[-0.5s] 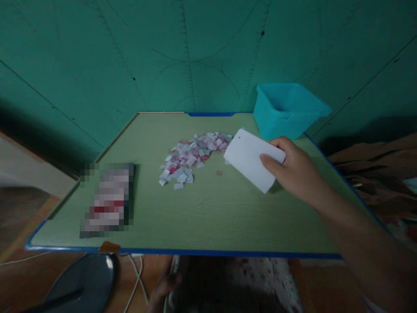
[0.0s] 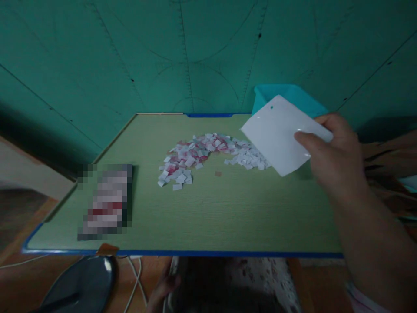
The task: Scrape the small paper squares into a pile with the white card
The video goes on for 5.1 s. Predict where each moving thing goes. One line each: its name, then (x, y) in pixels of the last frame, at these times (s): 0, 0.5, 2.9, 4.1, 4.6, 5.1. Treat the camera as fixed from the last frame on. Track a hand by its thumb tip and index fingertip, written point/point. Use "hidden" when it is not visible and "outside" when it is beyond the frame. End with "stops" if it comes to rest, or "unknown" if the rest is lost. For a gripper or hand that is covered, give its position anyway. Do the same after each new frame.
white plastic scraper card: (283, 135) (256, 158) (230, 146) (237, 150) (245, 153) (246, 180)
floral fabric-lined basket: (233, 287) (233, 288) (222, 285) (226, 289) (227, 290) (228, 293)
pile of small paper squares: (208, 154) (208, 154) (197, 156) (198, 156) (196, 156) (202, 156)
left hand: (181, 271)/(175, 269) (184, 269)/(175, 275) (169, 280)/(167, 267) (175, 282)/(173, 259) (176, 278)/(171, 266) (176, 277)/(174, 262)
right hand: (297, 135)/(304, 134) (266, 154)/(269, 154) (243, 147)/(240, 142) (252, 150)/(249, 145) (259, 149)/(259, 144) (267, 176)/(263, 172)

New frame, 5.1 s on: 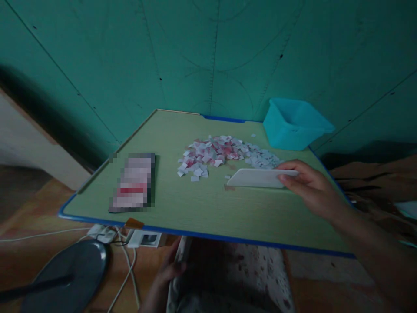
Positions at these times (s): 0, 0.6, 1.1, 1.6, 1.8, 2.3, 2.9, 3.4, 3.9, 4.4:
white plastic scraper card: (259, 178) (255, 163) (272, 157) (270, 160) (260, 165) (270, 162) (275, 159) (278, 159) (282, 156) (259, 159)
floral fabric-lined basket: (231, 279) (233, 282) (237, 288) stops
pile of small paper squares: (222, 154) (213, 153) (216, 153) (215, 153) (214, 153) (215, 153) (216, 153) (217, 153) (221, 154) (227, 154)
left hand: (184, 261)/(183, 248) (185, 264)/(180, 254) (188, 261)/(185, 242) (189, 262)/(184, 243) (188, 261)/(187, 240) (188, 263)/(187, 246) (189, 263)/(187, 248) (187, 259)/(188, 244) stops
right hand: (280, 176)/(275, 173) (268, 154)/(266, 150) (285, 150)/(283, 146) (282, 151)/(280, 147) (273, 157)/(270, 152) (281, 153)/(279, 149) (285, 151)/(284, 146) (289, 149)/(287, 145) (294, 147)/(292, 143) (271, 155)/(270, 151)

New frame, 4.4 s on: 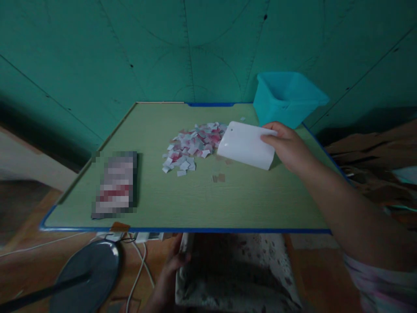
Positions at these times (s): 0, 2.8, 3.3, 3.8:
white plastic scraper card: (248, 144) (226, 165) (216, 186) (214, 200)
left hand: (186, 251)/(184, 236) (186, 249)/(186, 229) stops
right hand: (260, 138)/(259, 134) (239, 158)/(238, 154) (232, 177)/(227, 172) (227, 189)/(223, 184)

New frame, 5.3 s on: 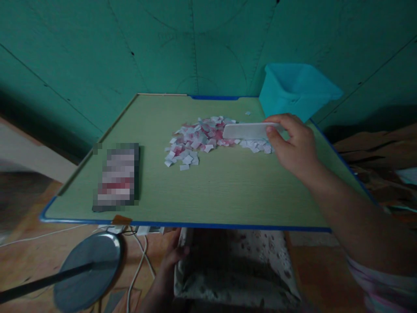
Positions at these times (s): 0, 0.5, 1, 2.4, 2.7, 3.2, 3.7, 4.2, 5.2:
white plastic scraper card: (251, 131) (242, 133) (249, 139) (253, 146) (254, 144) (257, 140) (274, 127) (275, 134) (271, 143)
pile of small paper squares: (212, 136) (210, 136) (207, 137) (205, 137) (204, 136) (204, 136) (208, 137) stops
right hand: (268, 128)/(261, 124) (260, 134)/(252, 130) (267, 133)/(262, 127) (270, 136)/(265, 131) (272, 136)/(266, 129) (275, 133)/(269, 125) (299, 120)/(293, 110) (299, 123)/(288, 117) (293, 127)/(282, 125)

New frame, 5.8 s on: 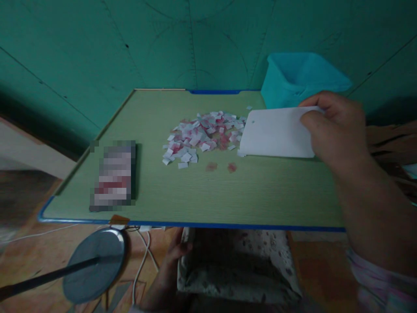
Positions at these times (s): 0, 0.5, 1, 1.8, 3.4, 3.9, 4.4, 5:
white plastic scraper card: (280, 132) (268, 130) (262, 131) (235, 153) (224, 181) (227, 166) (232, 150) (257, 111)
floral fabric-lined basket: (238, 265) (237, 266) (237, 266) (235, 265) (234, 264) (238, 275) (237, 275) (240, 271)
left hand: (191, 243)/(191, 220) (193, 245)/(193, 219) (193, 244)/(190, 221) (190, 245)/(188, 222) (189, 243)/(190, 220) (190, 247)/(195, 249) (193, 254)/(193, 241) (194, 272)/(207, 231)
right hand: (304, 117)/(293, 112) (296, 118)/(286, 112) (286, 122)/(279, 115) (253, 143)/(245, 137) (247, 170)/(237, 166) (253, 156)/(244, 152) (261, 144)/(254, 137) (286, 121)/(282, 111)

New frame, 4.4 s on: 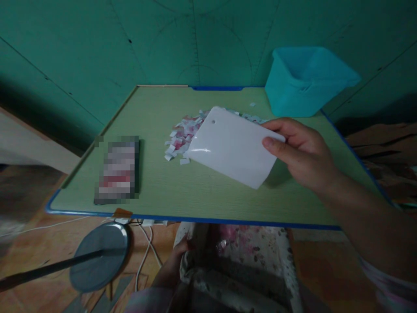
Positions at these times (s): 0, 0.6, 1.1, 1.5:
white plastic scraper card: (235, 146) (261, 107) (219, 158) (241, 124)
floral fabric-lined basket: (237, 270) (240, 266) (241, 258) (242, 259)
pile of small paper squares: (190, 133) (190, 133) (190, 133) (209, 124)
left hand: (194, 248)/(194, 236) (194, 266)/(208, 227) (198, 262)/(210, 222) (196, 260)/(207, 222)
right hand: (263, 140)/(256, 133) (290, 117)/(286, 106) (247, 164)/(233, 161) (266, 137)/(259, 125)

